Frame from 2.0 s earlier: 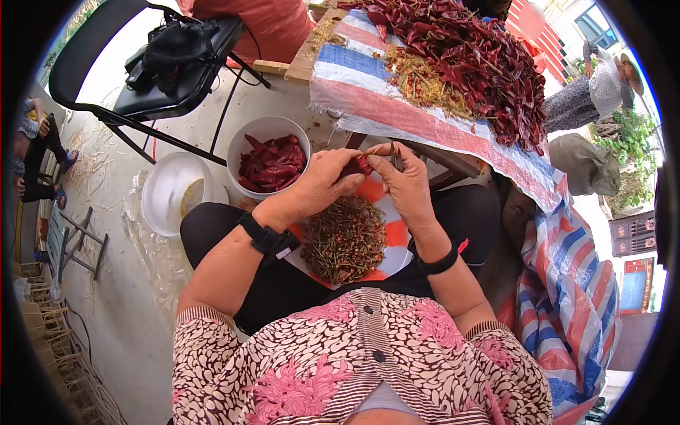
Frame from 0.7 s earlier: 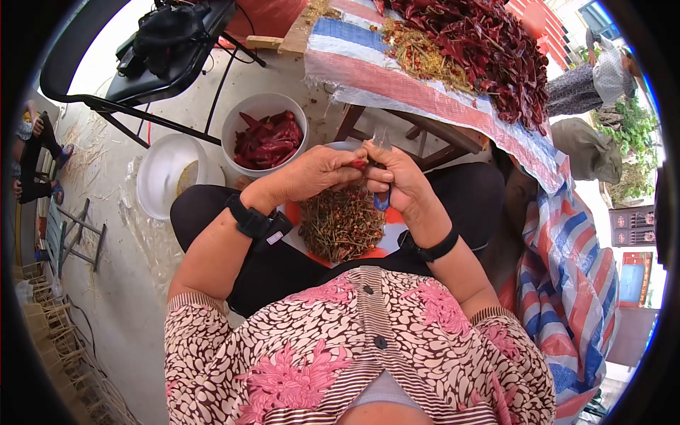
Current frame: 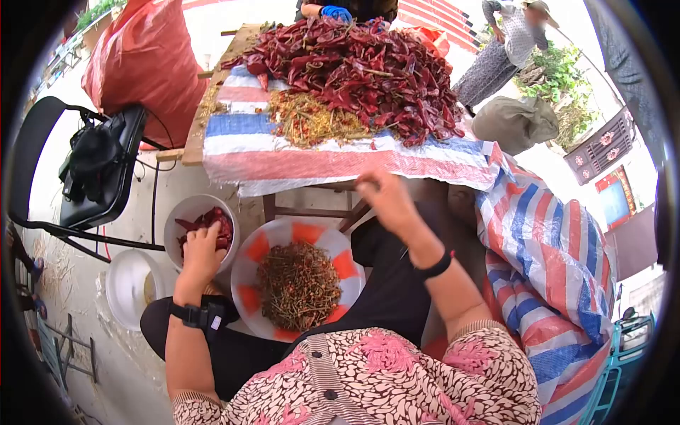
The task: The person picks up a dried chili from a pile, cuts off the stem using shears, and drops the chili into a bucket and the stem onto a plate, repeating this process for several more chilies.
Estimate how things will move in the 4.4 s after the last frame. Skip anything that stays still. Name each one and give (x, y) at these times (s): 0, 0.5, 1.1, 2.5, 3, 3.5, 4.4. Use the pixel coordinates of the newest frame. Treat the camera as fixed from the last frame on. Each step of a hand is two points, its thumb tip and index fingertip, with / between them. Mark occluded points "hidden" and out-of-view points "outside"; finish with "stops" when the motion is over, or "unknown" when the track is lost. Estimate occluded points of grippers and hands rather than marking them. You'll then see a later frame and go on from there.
blue-handled shears: (371, 185) (407, 157) (433, 137) (291, 115) (276, 159) (298, 168) (316, 131)
dried red chili: hidden hidden hidden (226, 156) (246, 166) (276, 176) hidden
left hand: (221, 251)/(216, 227) (240, 271)/(239, 250) (241, 273)/(244, 256) (237, 161)/(213, 135) (252, 168)/(253, 162) (282, 182)/(285, 187) (231, 236)/(230, 219)
right hand: (361, 189)/(360, 182) (433, 139)/(438, 134) (434, 128)/(439, 127) (271, 124)/(272, 116) (254, 165)/(252, 158) (285, 151)/(283, 163) (302, 132)/(304, 125)

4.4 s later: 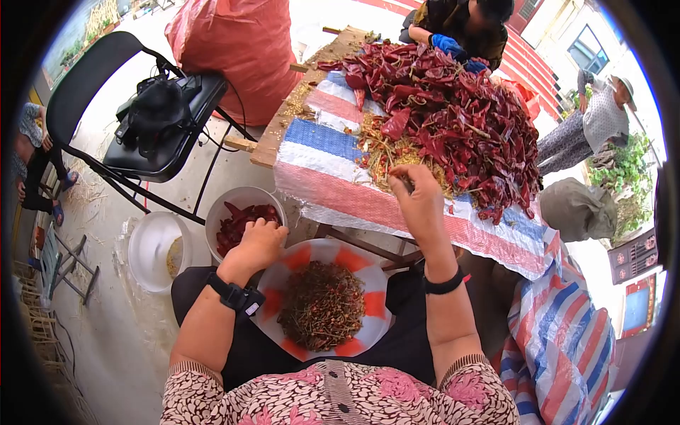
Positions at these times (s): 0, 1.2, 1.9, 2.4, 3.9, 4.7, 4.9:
blue-handled shears: (407, 184) (356, 211) (355, 220) (364, 233) (433, 159) (389, 145) (400, 137)
dried red chili: hidden (321, 205) (333, 214) (348, 231) hidden hidden hidden
chili stem: hidden (339, 183) (343, 195) (350, 206) hidden hidden hidden
left hand: (279, 250)/(283, 232) (327, 221)/(329, 190) (341, 217)/(340, 216) (348, 237)/(346, 232) (288, 257)/(297, 229) (286, 258)/(293, 240) (287, 258)/(292, 244)
right hand: (392, 180)/(396, 173) (338, 190)/(337, 189) (344, 213)/(346, 205) (358, 202)/(349, 213) (425, 162)/(436, 162) (375, 155)/(392, 148) (389, 143)/(399, 142)

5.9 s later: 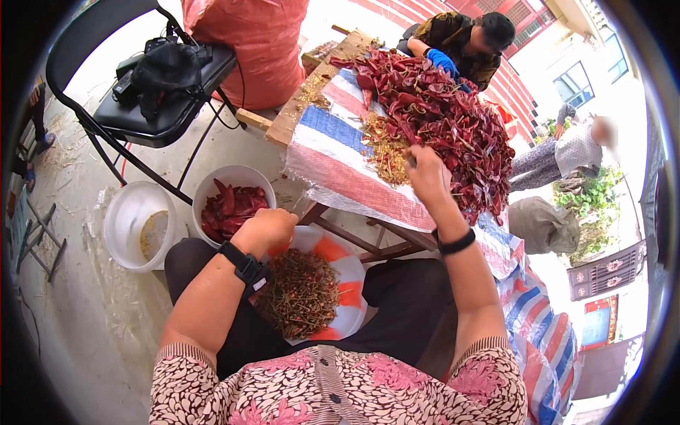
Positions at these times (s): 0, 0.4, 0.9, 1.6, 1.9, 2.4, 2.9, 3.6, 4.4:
blue-handled shears: (411, 158) (409, 130) (393, 185) (375, 192) (369, 195) (381, 204) (399, 206) (410, 120) (383, 202)
dried red chili: hidden hidden (359, 165) (346, 188) (347, 187) (358, 198) hidden hidden hidden
dried red chili: hidden hidden hidden hidden hidden hidden hidden (400, 111) (349, 192)
left hand: (280, 241)/(286, 229) (287, 234)/(286, 227) (337, 189)/(338, 158) (347, 188)/(351, 184) (344, 193)/(342, 194) (350, 193)/(357, 197) (301, 209)/(302, 209) (298, 216)/(309, 201) (352, 203)/(360, 174)
right hand: (409, 162)/(409, 154) (406, 130)/(410, 125) (382, 157)/(380, 157) (359, 182)/(360, 179) (349, 192)/(354, 186) (377, 188)/(375, 192) (380, 208)/(383, 205) (403, 120)/(410, 116) (363, 189)/(367, 183)

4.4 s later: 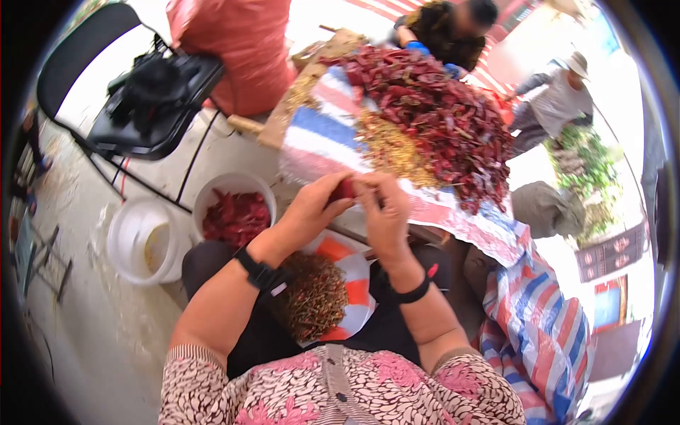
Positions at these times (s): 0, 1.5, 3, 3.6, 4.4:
blue-handled shears: (378, 198) (383, 250) (366, 271) (355, 260) (347, 267)
dried red chili: (343, 190) (337, 219) (335, 241) (328, 241) (328, 257)
left hand: (347, 201)/(353, 172) (342, 225)/(347, 220) (332, 246)/(335, 244) (322, 241)/(331, 238) (326, 250)/(331, 255)
right hand: (357, 186)/(360, 180) (370, 260)/(376, 239) (380, 251)/(357, 258) (346, 274)/(354, 248) (342, 280)/(348, 254)

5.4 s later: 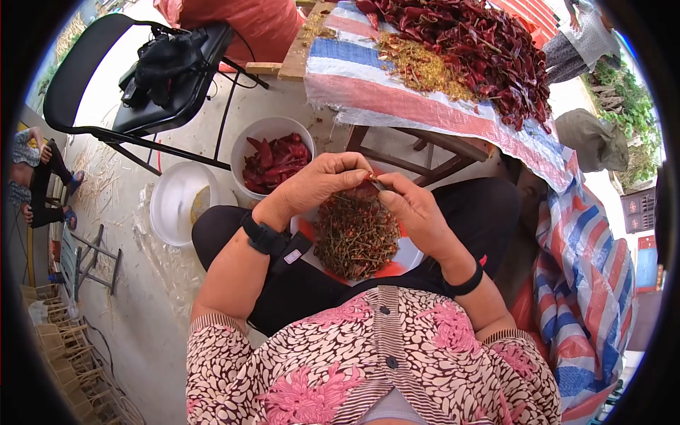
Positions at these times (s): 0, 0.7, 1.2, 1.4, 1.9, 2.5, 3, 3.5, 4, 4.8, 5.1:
blue-handled shears: (379, 185) (387, 192) (390, 216) (390, 220) (398, 221) (399, 196) (418, 31) (418, 17) (385, 101) (395, 121) (392, 136)
dried red chili: (367, 183) (372, 188) (368, 200) (367, 204) (355, 195) hidden hidden hidden hidden hidden hidden
dried red chili: hidden hidden hidden hidden hidden hidden hidden (407, 22) (358, 101) (362, 123) (362, 134)
left hand: (367, 172)/(370, 183) (374, 186)/(369, 193) (370, 194)/(361, 201) (371, 194)/(365, 204) (357, 185)/(352, 196) (297, 155)/(299, 139) (319, 155)/(326, 142) (337, 129)/(338, 121) (364, 117)/(363, 90) (362, 135)/(363, 117) (355, 136)/(360, 127)
right hand: (381, 195)/(374, 186) (381, 200)/(385, 187) (400, 200)/(376, 215) (400, 204)/(378, 222) (411, 217)/(380, 225) (392, 199)/(391, 182) (418, 37)/(417, 30) (411, 22)/(413, 13) (365, 103)/(366, 98) (372, 117)/(368, 117) (364, 144)/(354, 132)

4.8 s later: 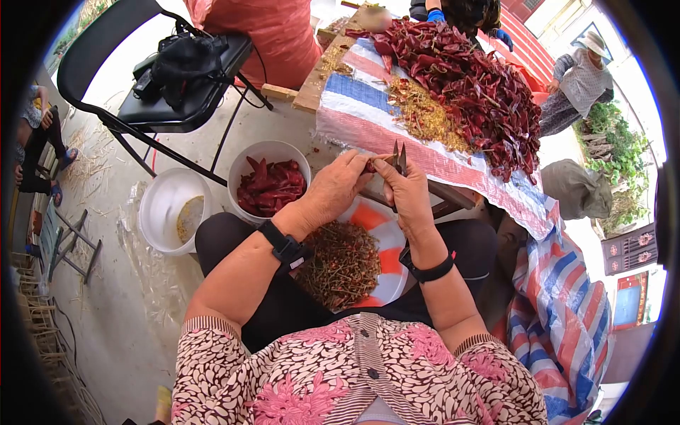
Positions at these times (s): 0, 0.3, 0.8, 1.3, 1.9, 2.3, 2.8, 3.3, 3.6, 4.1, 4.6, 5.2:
blue-handled shears: (399, 168) (395, 182) (388, 205) (396, 209) (461, 161) (467, 145) (474, 125) (385, 205) (410, 197) (402, 196) (401, 203) (399, 212)
dried red chili: (370, 166) (368, 177) (366, 195) (362, 197) hidden hidden hidden hidden hidden hidden hidden hidden
dried red chili: hidden hidden hidden hidden hidden (466, 83) (458, 88) (379, 158) (371, 160) (371, 178) (368, 177) (379, 192)
left hand: (367, 177)/(370, 160) (362, 177)/(367, 170) (369, 200)/(369, 201) (366, 206)/(370, 208) (307, 188)/(311, 160) (316, 221)/(318, 206) (363, 190)/(369, 170) (387, 169)/(392, 137) (376, 168)/(378, 142) (374, 185)/(384, 173) (373, 184)/(382, 178) (373, 195)/(376, 201)
right hand: (380, 162)/(376, 161) (369, 186)/(363, 175) (373, 183)/(373, 188) (391, 190)/(383, 193) (451, 155)/(450, 150) (469, 92)/(468, 84) (484, 97)/(477, 84) (392, 173)/(383, 167) (394, 182)/(395, 169) (381, 188)/(388, 176) (380, 188)/(386, 181) (398, 187)/(391, 188)

